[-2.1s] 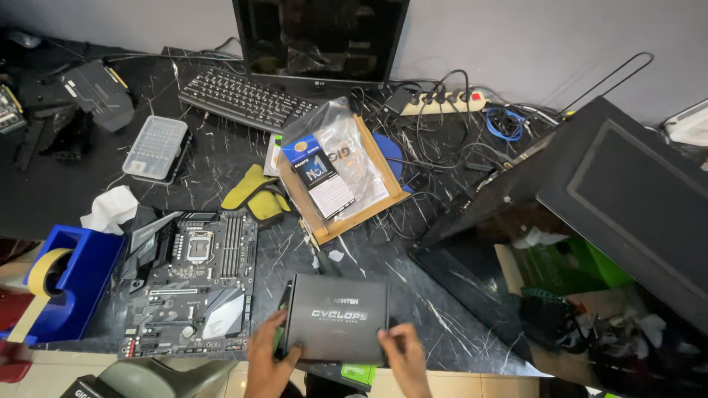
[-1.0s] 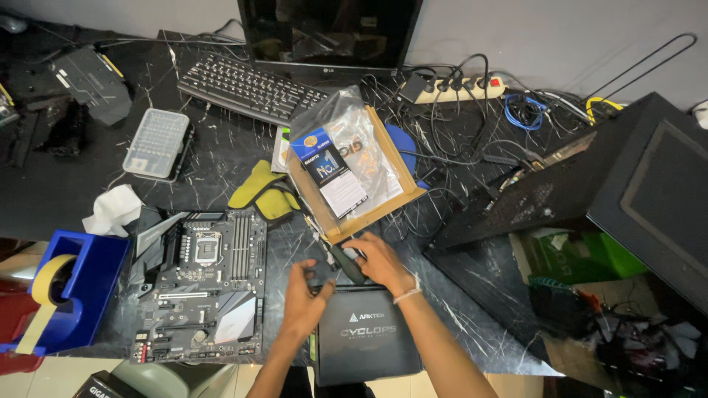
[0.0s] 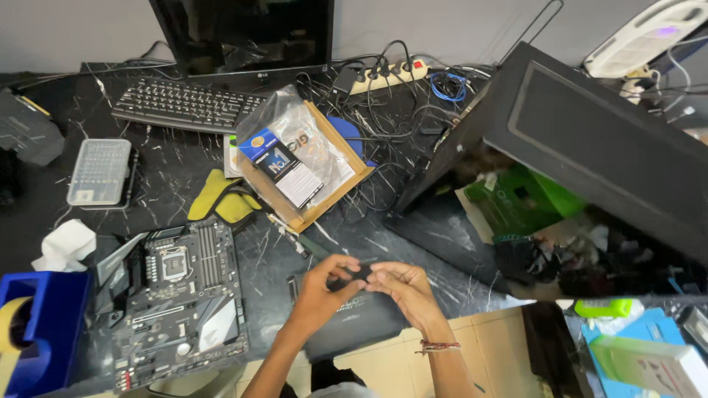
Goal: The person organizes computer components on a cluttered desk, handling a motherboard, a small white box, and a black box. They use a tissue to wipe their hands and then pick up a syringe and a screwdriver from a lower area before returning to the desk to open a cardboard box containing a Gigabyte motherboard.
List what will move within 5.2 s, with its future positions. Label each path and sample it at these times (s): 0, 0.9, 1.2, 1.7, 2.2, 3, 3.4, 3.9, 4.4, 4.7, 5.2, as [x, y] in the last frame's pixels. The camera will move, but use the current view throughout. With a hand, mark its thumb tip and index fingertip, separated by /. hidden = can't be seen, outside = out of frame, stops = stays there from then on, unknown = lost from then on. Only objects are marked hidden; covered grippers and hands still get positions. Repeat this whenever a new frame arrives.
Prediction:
green-handled screwdriver: [310, 245] [310, 245] [310, 245] [310, 245] [295, 241] [332, 315] [368, 388] outside outside outside outside
silver precision screwdriver: [292, 239] [292, 239] [292, 239] [292, 239] [275, 233] [286, 289] [327, 358] [416, 385] outside outside outside
thin black twist tie: [363, 272] hidden hidden hidden hidden hidden hidden [451, 379] [592, 388] outside hidden
left hand: [362, 286]/[359, 268] outside [351, 371]/[354, 383] [301, 264]/[300, 260] [290, 236]/[288, 244] [298, 311]/[291, 297] [335, 376]/[333, 366] [413, 350]/[422, 365] [563, 365]/[562, 385] [589, 371]/[593, 389] outside
right hand: [378, 275]/[371, 268] outside [386, 376]/[379, 380] [328, 258]/[325, 253] [305, 253]/[303, 241] [325, 294]/[324, 323] [366, 365]/[358, 396] outside outside outside outside

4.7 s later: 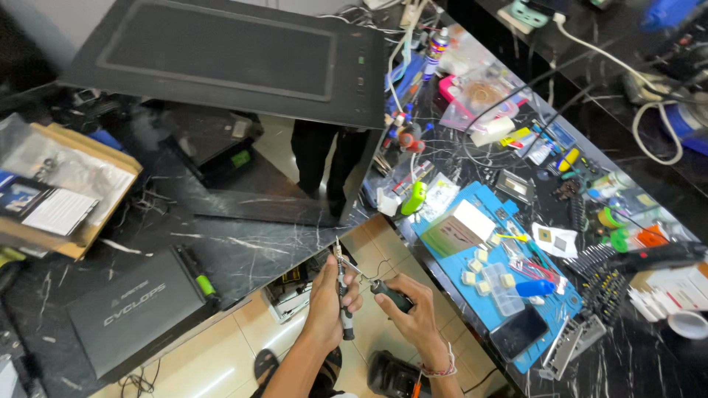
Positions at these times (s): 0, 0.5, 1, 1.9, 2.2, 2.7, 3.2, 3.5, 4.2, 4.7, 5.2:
green-handled screwdriver: [384, 290] [432, 290] [439, 287] outside outside outside outside outside outside stops
silver precision screwdriver: [343, 290] [384, 284] [390, 278] [524, 365] [514, 373] [505, 371] [529, 373] [554, 382] [595, 394] [615, 393] [596, 388]
left hand: [332, 257]/[339, 271] [403, 265]/[389, 269] [416, 269]/[394, 269] [539, 366]/[528, 368] [528, 377]/[519, 376] [519, 373]/[509, 372] [542, 376]/[532, 377] [567, 386]/[557, 387] outside/[588, 382] outside/[612, 377] outside
right hand: [376, 293]/[384, 296] [420, 293]/[421, 304] [428, 292]/[435, 312] outside outside outside [573, 393]/[574, 397] [581, 397]/outside outside outside outside

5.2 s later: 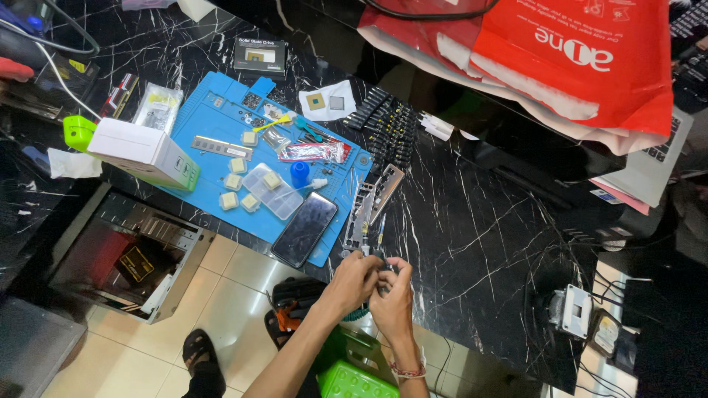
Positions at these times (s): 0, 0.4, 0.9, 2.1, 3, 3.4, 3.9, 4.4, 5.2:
silver precision screwdriver: [366, 252] [375, 264] [392, 257] hidden hidden hidden hidden hidden [407, 254]
thin black twist tie: hidden hidden [367, 273] outside outside outside outside outside [35, 259]
left hand: [373, 270]/[380, 268] [377, 259]/[377, 264] [351, 273]/[356, 278] outside outside outside outside outside [30, 267]/[41, 262]
right hand: [369, 282]/[386, 264] [375, 281]/[392, 266] [387, 278]/[392, 276] outside outside outside outside outside [27, 256]/[38, 257]

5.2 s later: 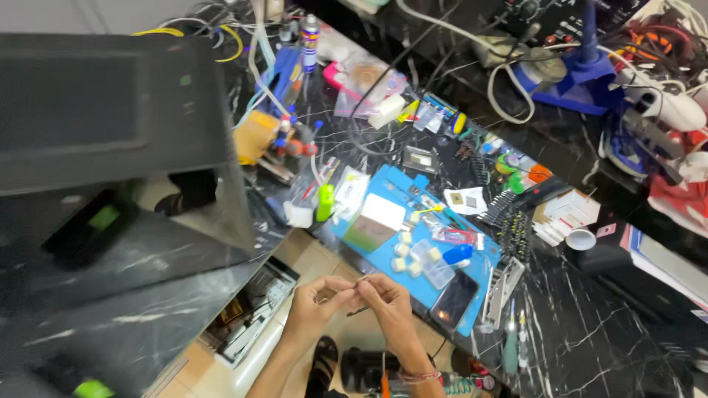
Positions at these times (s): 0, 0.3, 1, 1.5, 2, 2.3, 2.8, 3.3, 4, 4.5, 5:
thin black twist tie: [356, 287] [408, 237] hidden hidden hidden hidden hidden hidden hidden hidden hidden
left hand: [352, 292]/[350, 290] [378, 217]/[389, 218] [390, 201]/[395, 197] [389, 188]/[383, 188] [386, 216]/[391, 204] [385, 219]/[389, 207] [367, 231]/[365, 236] [244, 293]/[249, 291] outside outside outside
right hand: [362, 284]/[356, 286] [407, 238]/[402, 243] [402, 225]/[398, 228] [395, 209]/[399, 196] [405, 209]/[405, 200] [400, 215]/[403, 205] [401, 221]/[389, 236] [278, 271]/[278, 268] outside outside outside

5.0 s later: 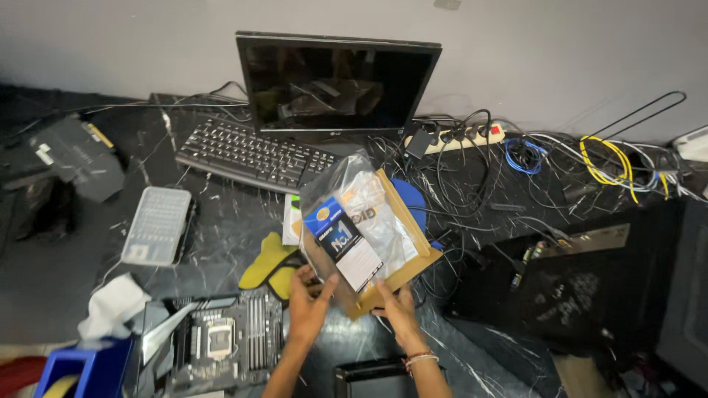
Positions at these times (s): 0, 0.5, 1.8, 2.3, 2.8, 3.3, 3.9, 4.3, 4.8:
brown cardboard tray with manual: [371, 245] [388, 263] [417, 385] [415, 361] [407, 350] [402, 342] [378, 345] [363, 352] [383, 397]
anti-static bag with blue No.1 leaflet: [348, 230] [331, 251] [311, 304] [274, 295] [268, 282] [215, 302] [304, 275] [290, 279] [325, 284]
left hand: [333, 277]/[311, 266] [316, 273]/[311, 268] [313, 354]/[306, 335] [251, 341]/[234, 322] [246, 330]/[258, 318] [223, 341]/[212, 325] [308, 354]/[295, 338] [292, 354]/[281, 346] [319, 371]/[306, 344]
right hand: [379, 282]/[385, 279] [393, 316]/[387, 301] outside/[456, 395] [462, 397]/[450, 374] [449, 386]/[442, 368] [447, 376]/[440, 368] outside/[412, 359] [468, 367]/[434, 347] [403, 376]/[443, 309]

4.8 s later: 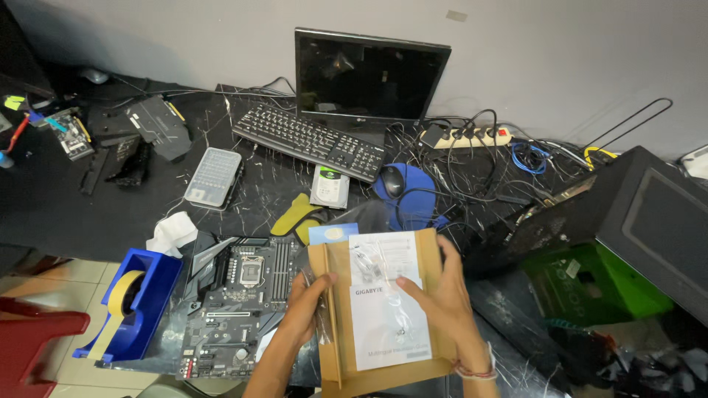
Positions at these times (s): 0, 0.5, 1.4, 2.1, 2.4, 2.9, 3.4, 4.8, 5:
brown cardboard tray with manual: [384, 310] [402, 327] [401, 354] [376, 387] outside outside outside outside outside
anti-static bag with blue No.1 leaflet: [343, 230] [308, 248] [397, 300] [382, 354] outside outside outside outside outside
black Gigabyte motherboard box: hidden hidden hidden outside outside outside outside [290, 337] [320, 304]
left hand: [334, 277]/[324, 266] [310, 255]/[302, 249] [376, 306]/[367, 284] [325, 368]/[316, 331] outside outside outside outside outside/[306, 392]
right hand: [401, 282]/[438, 238] [450, 301]/[450, 283] [442, 310]/[439, 291] [479, 319]/[421, 314] outside/[371, 375] outside outside outside outside/[427, 397]

